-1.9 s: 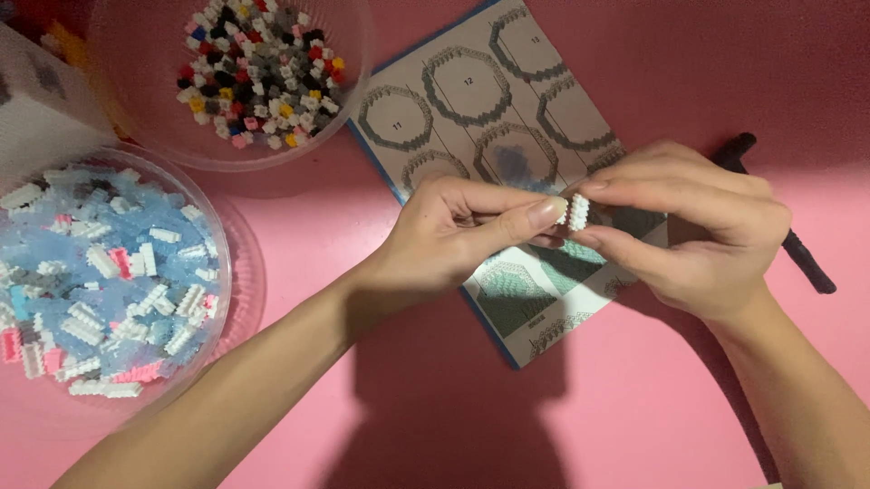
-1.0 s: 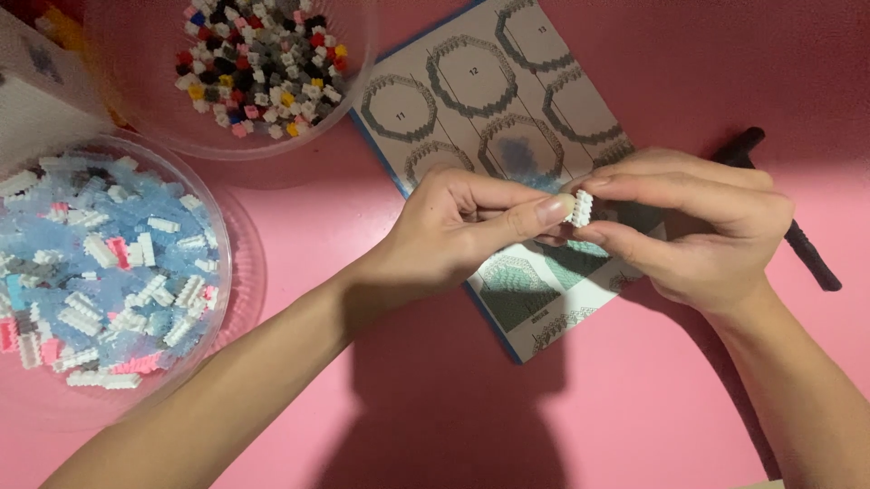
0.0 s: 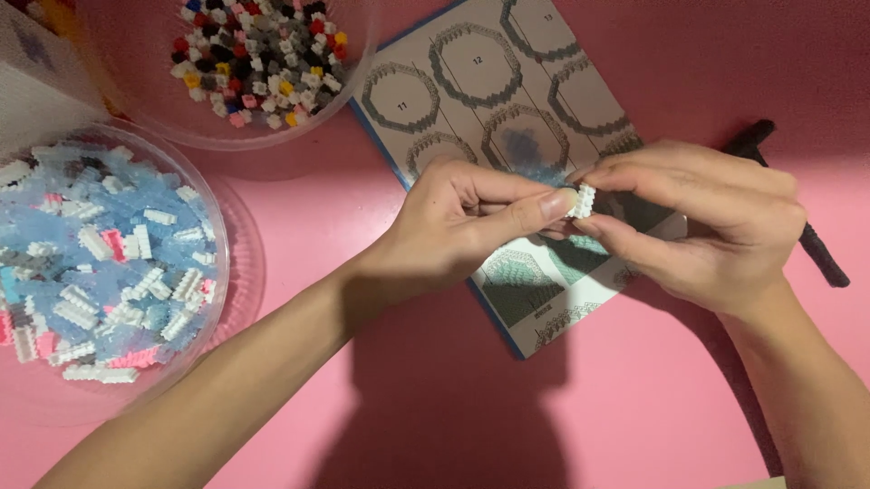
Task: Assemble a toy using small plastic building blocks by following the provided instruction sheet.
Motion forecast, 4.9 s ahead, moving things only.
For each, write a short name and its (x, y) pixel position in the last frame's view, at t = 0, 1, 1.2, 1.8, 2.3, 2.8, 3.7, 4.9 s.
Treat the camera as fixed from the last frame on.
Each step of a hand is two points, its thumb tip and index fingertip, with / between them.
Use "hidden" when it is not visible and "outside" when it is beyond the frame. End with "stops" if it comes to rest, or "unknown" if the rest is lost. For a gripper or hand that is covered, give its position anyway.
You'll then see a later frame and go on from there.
small black hammer: (801, 225) (801, 225) (801, 225) (801, 225) (801, 225) (801, 225) (639, 407) (634, 363)
white stepped block piece: (583, 201) (582, 191) (586, 193) (574, 288) (582, 296) (576, 301) (559, 299) (567, 299)
left hand: (563, 204)/(585, 212) (565, 196)/(585, 198) (568, 196)/(592, 195) (550, 183)/(555, 192) (555, 362)/(548, 314) (546, 343)/(550, 301) (540, 343)/(521, 312) (550, 355)/(541, 295)
right hand: (570, 215)/(597, 179) (571, 203)/(600, 173) (596, 192)/(600, 169) (585, 285)/(588, 294) (625, 248)/(605, 264) (793, 264)/(845, 225) (704, 447)/(667, 450) (698, 420)/(668, 409)

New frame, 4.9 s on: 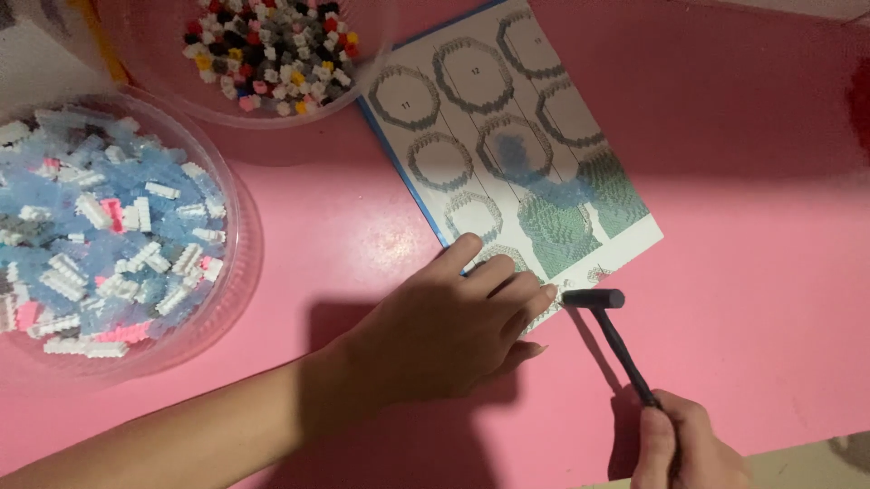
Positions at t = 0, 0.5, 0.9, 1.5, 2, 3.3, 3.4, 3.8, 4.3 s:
small black hammer: (618, 349) (711, 316) (761, 343) (760, 259) stops
white stepped block piece: (557, 295) (561, 294) (565, 280) (572, 258) (578, 238) (610, 200) (597, 210) (585, 215) (573, 210)
translucent blue block assembly: (530, 177) (530, 177) (530, 177) (530, 177) (530, 177) (541, 216) (535, 219) (509, 201) (503, 212)
left hand: (540, 346)/(533, 291) (536, 348)/(541, 292) (552, 345)/(548, 293) (563, 412)/(484, 403) (489, 266)/(483, 320) (522, 270)/(544, 175) (524, 267)/(552, 185) (512, 256)/(541, 204) (499, 236)/(525, 220)
right hand: (664, 412)/(638, 403) (755, 386)/(722, 379) (780, 424)/(747, 405) (797, 267)/(828, 239) (572, 257)/(577, 230) (611, 205)/(609, 188) (601, 220)/(598, 196) (583, 233)/(583, 196) (585, 218)/(577, 194)

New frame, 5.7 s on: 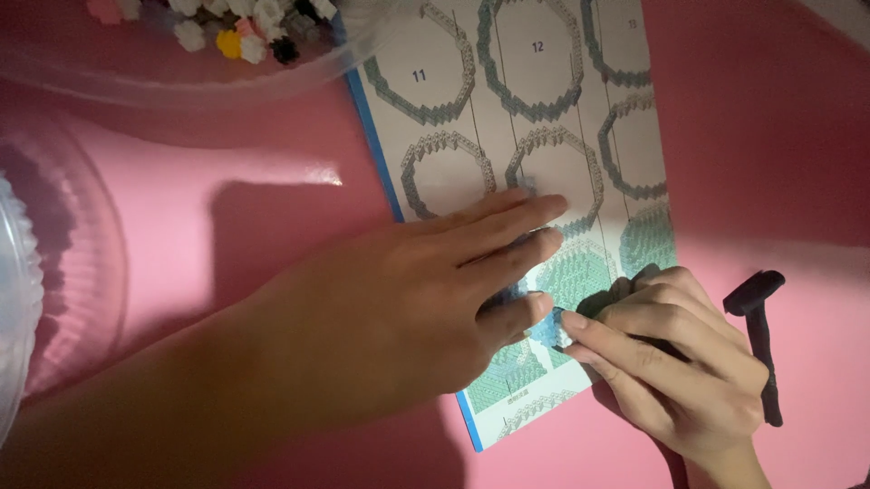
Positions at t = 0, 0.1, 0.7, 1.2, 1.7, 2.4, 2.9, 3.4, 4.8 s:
small black hammer: (761, 342) (761, 342) (761, 342) (761, 342) (761, 342) (693, 365) (630, 386) (801, 347) outside
white stepped block piece: (564, 331) (561, 331) hidden hidden (604, 320) stops
translucent blue block assembly: (533, 302) (531, 302) (536, 280) stops
left hand: (506, 319)/(519, 286) (506, 317)/(525, 285) (525, 306)/(511, 276) (526, 312)/(545, 228) (531, 307)/(554, 220) (523, 304)/(549, 286) (524, 307)/(552, 287) (537, 310)/(573, 286) (586, 319)/(591, 296)
right hand: (571, 340)/(568, 318) (571, 341)/(568, 319) (564, 332)/(559, 318) (533, 367)/(557, 330) (772, 392)/(788, 288) unknown

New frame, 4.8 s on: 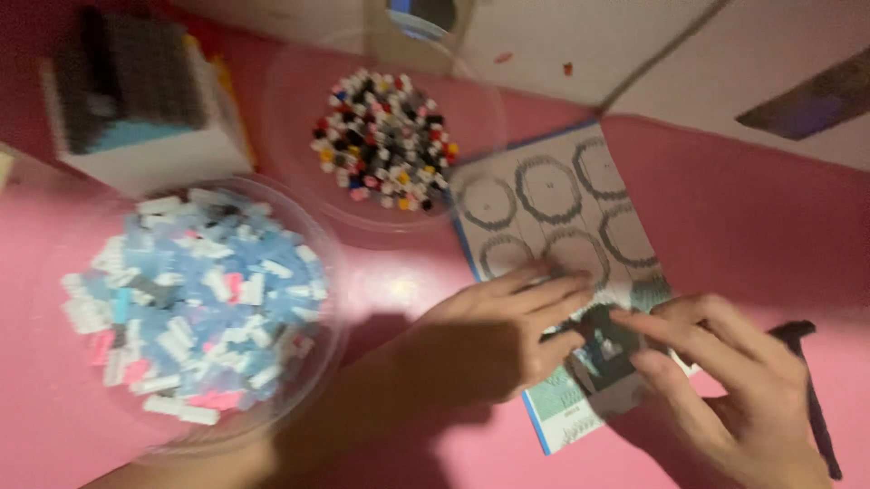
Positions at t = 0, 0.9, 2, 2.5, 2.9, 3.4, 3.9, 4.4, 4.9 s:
translucent blue block assembly: (541, 321) (541, 321) (541, 321) (559, 304) (553, 285) stops
tiny white block: hidden hidden (632, 313) (634, 335) (621, 341) (616, 336) (598, 332) (590, 334) (590, 333)
left hand: (574, 342)/(578, 327) (539, 346)/(537, 356) (557, 337)/(560, 328) (569, 334)/(555, 317) (557, 315)/(546, 304) (557, 325)/(548, 306) (555, 321)/(552, 303) (553, 317)/(547, 301) (553, 311)/(545, 299)
right hand: (637, 347)/(618, 311) (396, 161)/(429, 155) (635, 327)/(622, 317) (635, 344)/(632, 331) (628, 354)/(617, 331) (618, 343)/(617, 331) (601, 335)/(601, 327) stops

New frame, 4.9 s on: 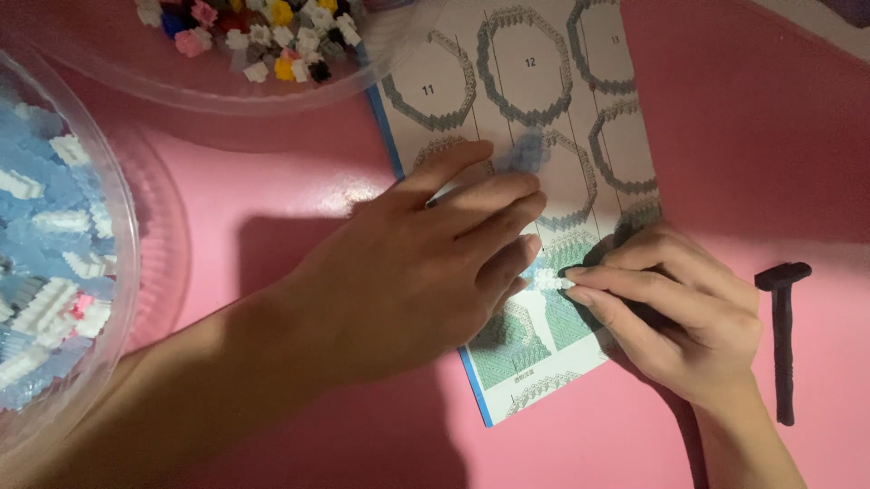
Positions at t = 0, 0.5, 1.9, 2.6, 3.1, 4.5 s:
translucent blue block assembly: (527, 228) (527, 228) (527, 228) (527, 228) (532, 172) (622, 291)
tiny white block: (565, 284) (559, 281) (562, 284) (545, 294) hidden hidden
left hand: (523, 257)/(513, 240) (523, 250)/(504, 239) (519, 255)/(508, 245) (508, 249)/(491, 250) (527, 297)/(508, 278) (571, 299)/(577, 211)
right hand: (571, 283)/(575, 274) (568, 286)/(575, 271) (567, 287)/(571, 275) (555, 308)/(551, 290) (560, 301)/(551, 280) (605, 302)/(649, 243)

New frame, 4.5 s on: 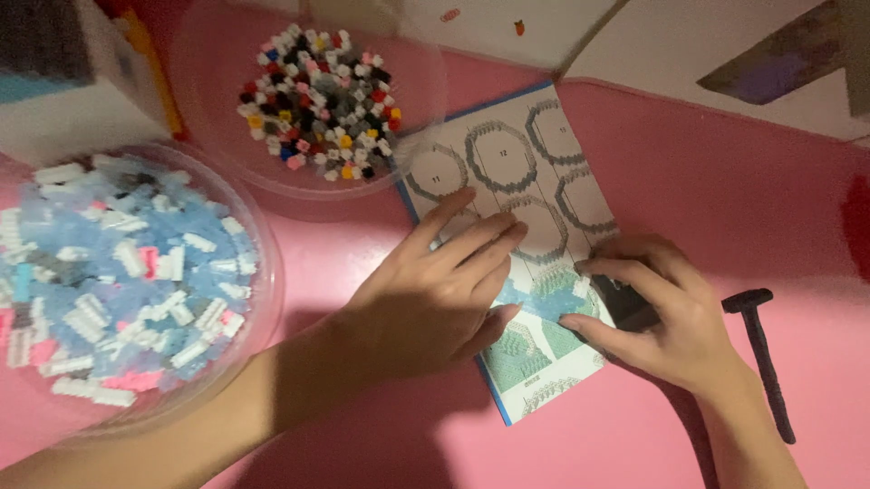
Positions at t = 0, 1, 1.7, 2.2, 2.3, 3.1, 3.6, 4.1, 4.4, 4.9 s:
translucent blue block assembly: (537, 295) (548, 344) stops
short white block: hidden hidden hidden (306, 431) (355, 478) (533, 384) (521, 385) (501, 376) (500, 384) (506, 396)
small white block: hidden hidden hidden (278, 437) (329, 481) (476, 377) (500, 381) hidden hidden hidden
left hand: (516, 311)/(515, 250) outside outside outside/(327, 410) (329, 451)/(372, 371) (474, 365)/(483, 336) (492, 371)/(505, 345) (501, 402)/(514, 360) (505, 408)/(519, 370) (512, 422)/(524, 375)
right hand: (561, 323)/(584, 273) (227, 315)/(245, 287) (241, 306)/(270, 290) (298, 461)/(311, 427) outside/(355, 453) (517, 383)/(542, 366) (512, 387)/(520, 369) (508, 393)/(520, 383) (513, 396)/(527, 388) (507, 403)/(519, 386)

